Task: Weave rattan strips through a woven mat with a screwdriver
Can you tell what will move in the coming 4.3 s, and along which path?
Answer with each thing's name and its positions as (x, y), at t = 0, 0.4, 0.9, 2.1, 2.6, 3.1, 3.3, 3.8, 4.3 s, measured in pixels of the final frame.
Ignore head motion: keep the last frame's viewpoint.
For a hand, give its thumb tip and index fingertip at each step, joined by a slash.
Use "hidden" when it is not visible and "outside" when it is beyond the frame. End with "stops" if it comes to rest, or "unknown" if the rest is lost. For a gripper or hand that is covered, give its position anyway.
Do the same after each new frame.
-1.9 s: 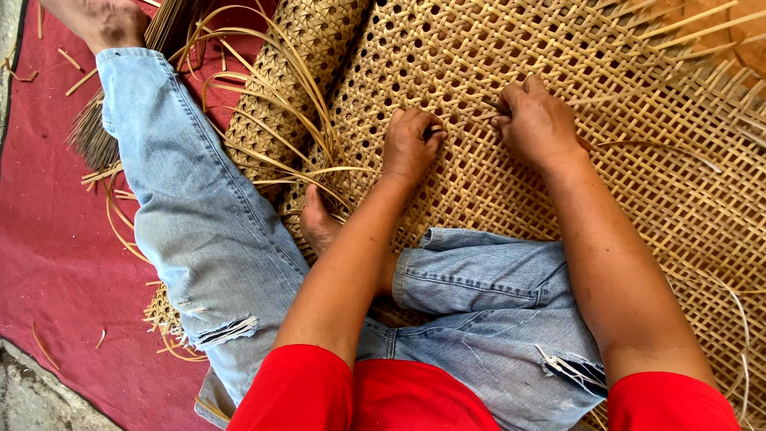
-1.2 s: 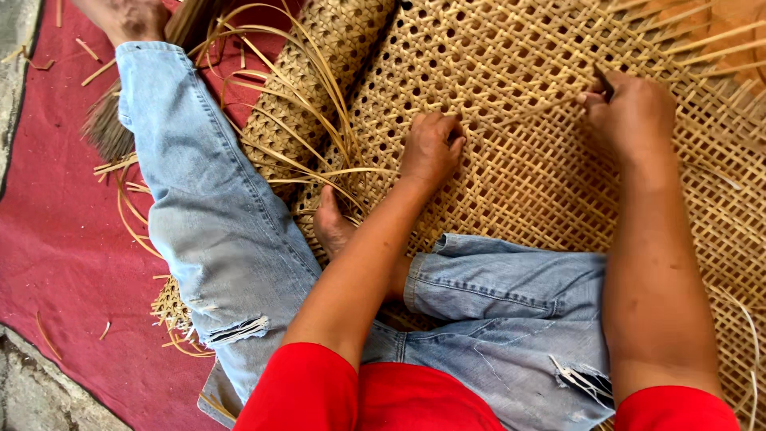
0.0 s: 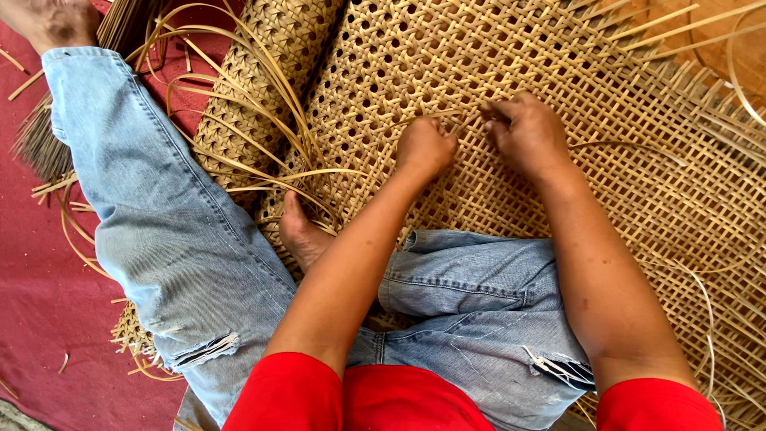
red-handled screwdriver: (509, 121) (524, 150) (560, 134) (612, 131) (748, 121) (527, 100) (522, 98) (583, 120) (591, 84)
long thin rattan strip: (461, 113) (459, 117) (475, 109) (573, 70) (588, 100) (484, 118) (473, 116) (493, 112) (498, 98)
left hand: (455, 145)/(450, 153) (459, 150)/(457, 157) (454, 141)/(455, 150) (482, 97)/(477, 110) (520, 129)/(515, 124) (479, 134)/(472, 137) (471, 142)/(469, 147) (482, 131)/(473, 146) (484, 128)/(481, 143)
right hand: (493, 126)/(487, 115) (483, 145)/(472, 130) (510, 104)/(515, 118) (637, 43)/(650, 53) (706, 34)/(712, 42) (492, 109)/(501, 106) (481, 118)/(509, 116) (517, 91)/(537, 101) (511, 91)/(531, 101)

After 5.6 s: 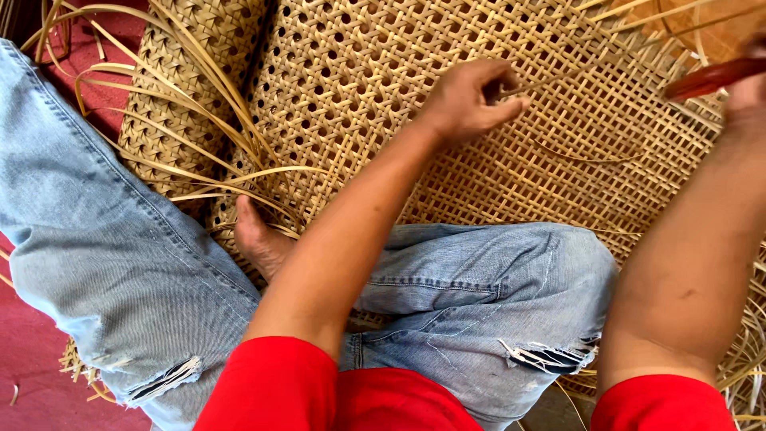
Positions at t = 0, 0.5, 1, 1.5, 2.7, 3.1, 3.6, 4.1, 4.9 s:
red-handled screwdriver: (725, 74) (519, 66) (577, 81) (572, 46) outside (547, 53) (556, 101) (578, 71) (618, 18)
long thin rattan strip: (574, 73) (473, 98) (475, 93) (475, 90) (619, 69) (498, 89) (500, 92) (501, 93) (500, 86)
left hand: (516, 106)/(507, 90) (464, 120)/(462, 130) (468, 118)/(461, 130) (465, 115)/(464, 128) (568, 104)/(559, 81) (491, 121)/(482, 134) (489, 125)/(478, 142) (493, 117)/(484, 139) (486, 116)/(477, 133)
right hand: (753, 7)/(756, 18) (480, 87)/(495, 85) (491, 68)/(533, 65) (505, 62)/(515, 68) (721, 17)/(720, 21) (506, 77)/(525, 76) (525, 122)/(544, 122) (718, 80)/(705, 81) (539, 47)/(540, 56)

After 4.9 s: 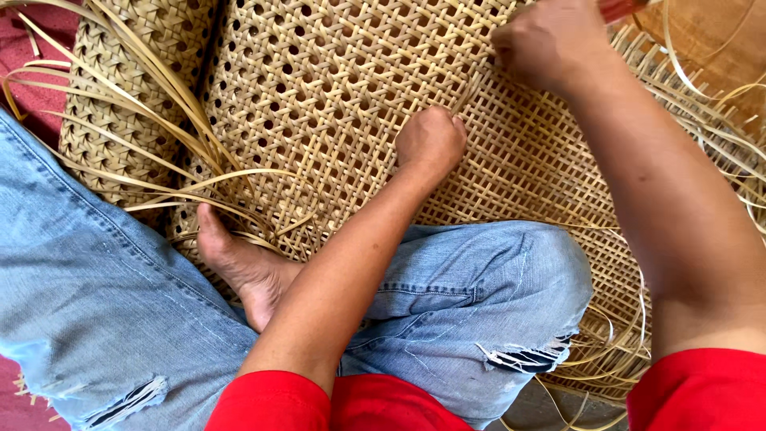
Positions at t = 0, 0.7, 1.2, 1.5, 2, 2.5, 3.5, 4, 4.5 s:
red-handled screwdriver: (589, 17) (559, 49) (724, 91) (545, 61) (547, 49) (578, 49) (647, 44) (700, 92) (578, 44)
long thin rattan strip: (473, 86) (519, 59) (617, 66) (503, 86) (494, 88) (499, 83) (518, 53) (554, 44) (534, 63)
left hand: (459, 118)/(451, 135) (503, 82)/(497, 75) (564, 95)/(558, 64) (494, 116)/(484, 114) (485, 114)/(477, 117) (495, 115)/(491, 124) (485, 91)/(488, 92) (509, 60)/(508, 59) (530, 73)/(522, 67)
right hand: (511, 46)/(512, 56) (538, 49)/(549, 58) (622, 25)/(633, 26) (521, 69)/(516, 77) (501, 68)/(527, 61) (503, 67)/(539, 47) (543, 47)/(558, 40) (647, 33)/(649, 33) (559, 42)/(556, 53)

